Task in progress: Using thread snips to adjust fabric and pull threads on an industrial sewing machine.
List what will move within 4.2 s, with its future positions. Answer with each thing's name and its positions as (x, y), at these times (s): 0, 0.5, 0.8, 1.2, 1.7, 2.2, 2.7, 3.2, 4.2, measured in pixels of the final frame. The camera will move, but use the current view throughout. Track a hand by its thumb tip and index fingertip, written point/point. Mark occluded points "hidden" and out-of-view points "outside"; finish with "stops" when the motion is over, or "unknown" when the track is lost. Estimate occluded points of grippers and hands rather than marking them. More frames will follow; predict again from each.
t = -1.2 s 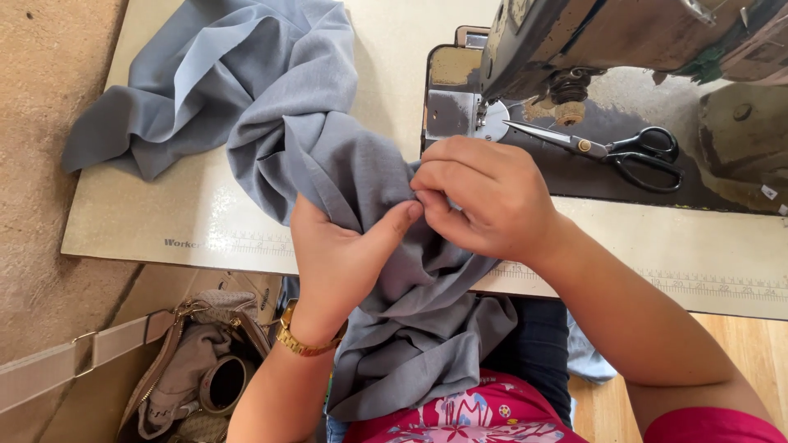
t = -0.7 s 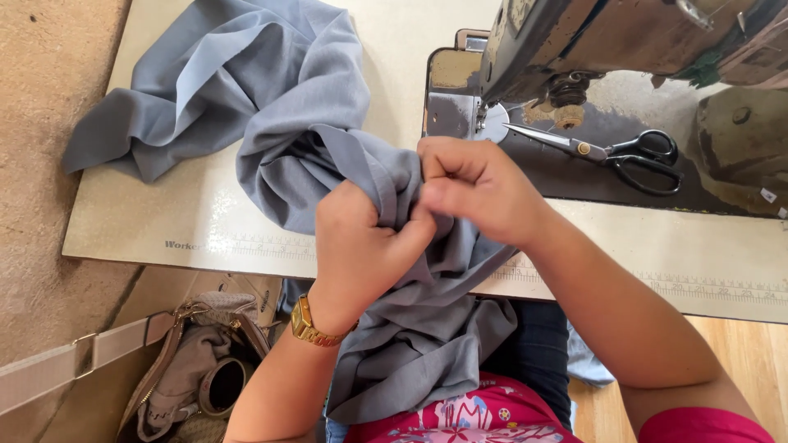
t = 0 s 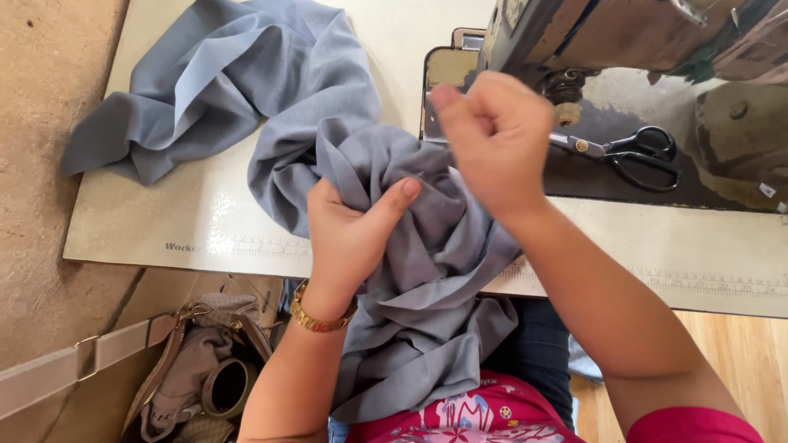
left hand: (414, 180)/(402, 171) (390, 190)/(400, 183) (410, 194)/(386, 226) (412, 193)/(380, 230) (408, 178)/(380, 223) (407, 182)/(411, 181) (414, 191)/(416, 190) (404, 193)/(404, 204) (405, 197)/(401, 176)
right hand: (440, 87)/(490, 142) (450, 175)/(440, 161) (464, 182)/(459, 195) (454, 189)/(450, 200) (447, 216)/(445, 228) (444, 175)/(433, 176) (451, 176)/(448, 182) (485, 175)/(479, 181) (446, 184)/(440, 186)

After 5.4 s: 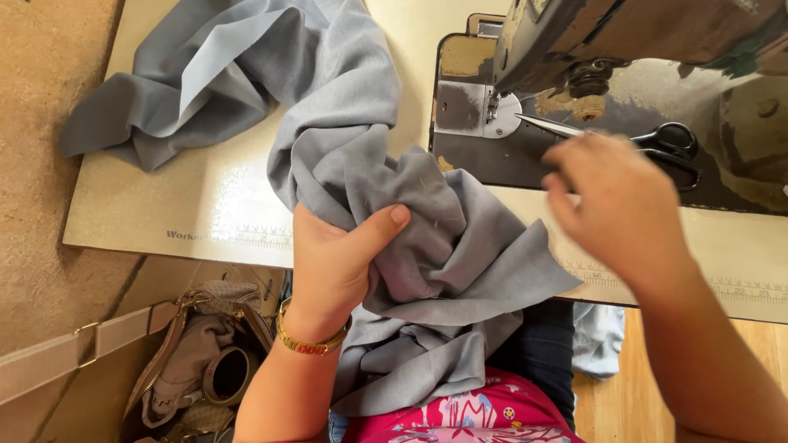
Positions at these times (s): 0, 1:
black-handled scissors: (618, 141) (493, 204)
left hand: (403, 207)/(379, 158) (423, 212)/(417, 175)
right hand: (550, 175)/(546, 160) (482, 222)/(463, 167)

